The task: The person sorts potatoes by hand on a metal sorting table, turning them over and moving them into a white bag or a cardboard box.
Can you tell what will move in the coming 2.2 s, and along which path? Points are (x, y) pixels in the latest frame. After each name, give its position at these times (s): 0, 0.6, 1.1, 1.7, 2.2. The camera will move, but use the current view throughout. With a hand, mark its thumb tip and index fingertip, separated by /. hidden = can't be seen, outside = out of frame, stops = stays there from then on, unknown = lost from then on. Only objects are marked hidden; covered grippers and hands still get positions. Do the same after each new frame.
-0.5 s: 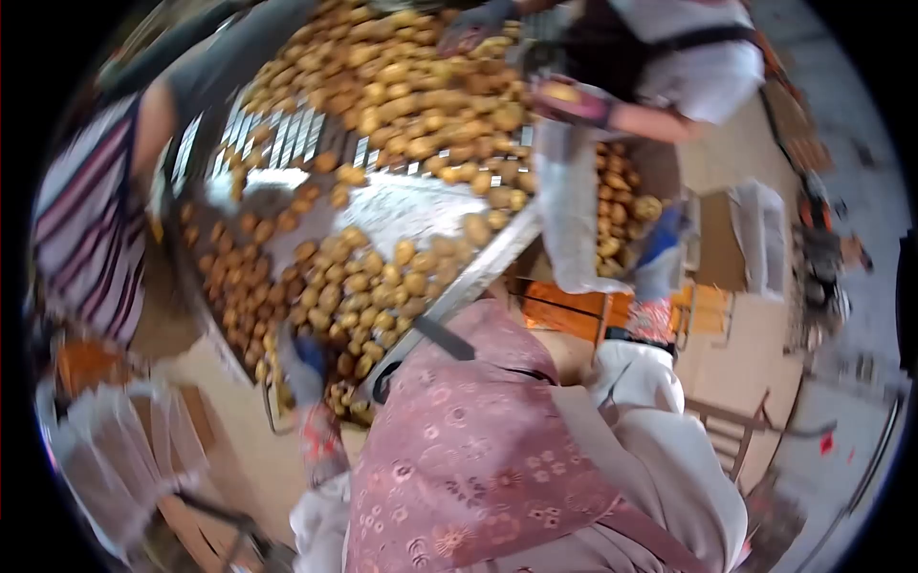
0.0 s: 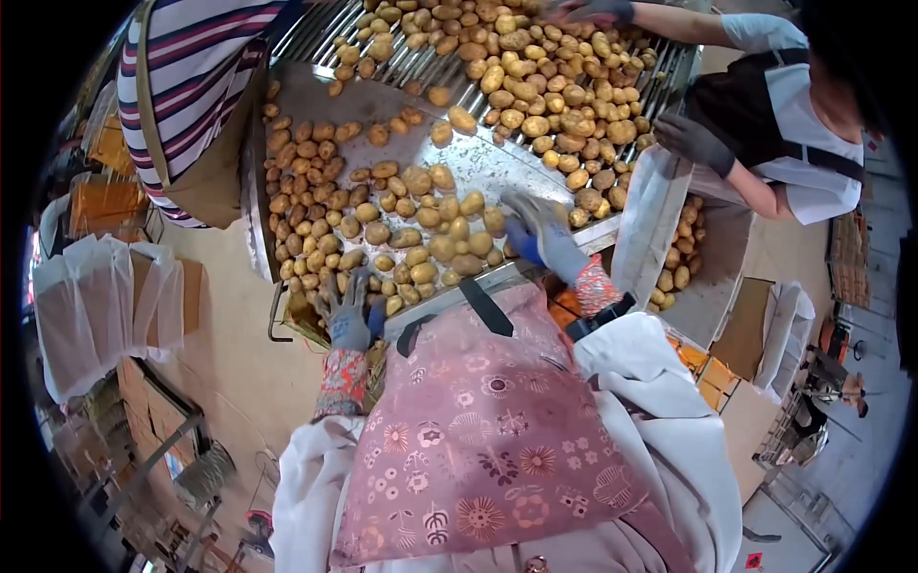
oval yellow potato: hidden hidden (491, 77) (506, 162) (467, 196)
left hand: (383, 304)/(366, 271) (404, 254)/(401, 237) (367, 237)/(362, 221) (390, 159)/(389, 142) (490, 250)/(507, 220)
right hand: (505, 225)/(502, 216) (447, 132)/(450, 114) (463, 107)/(475, 102) (491, 187)/(491, 167) (579, 227)/(589, 206)

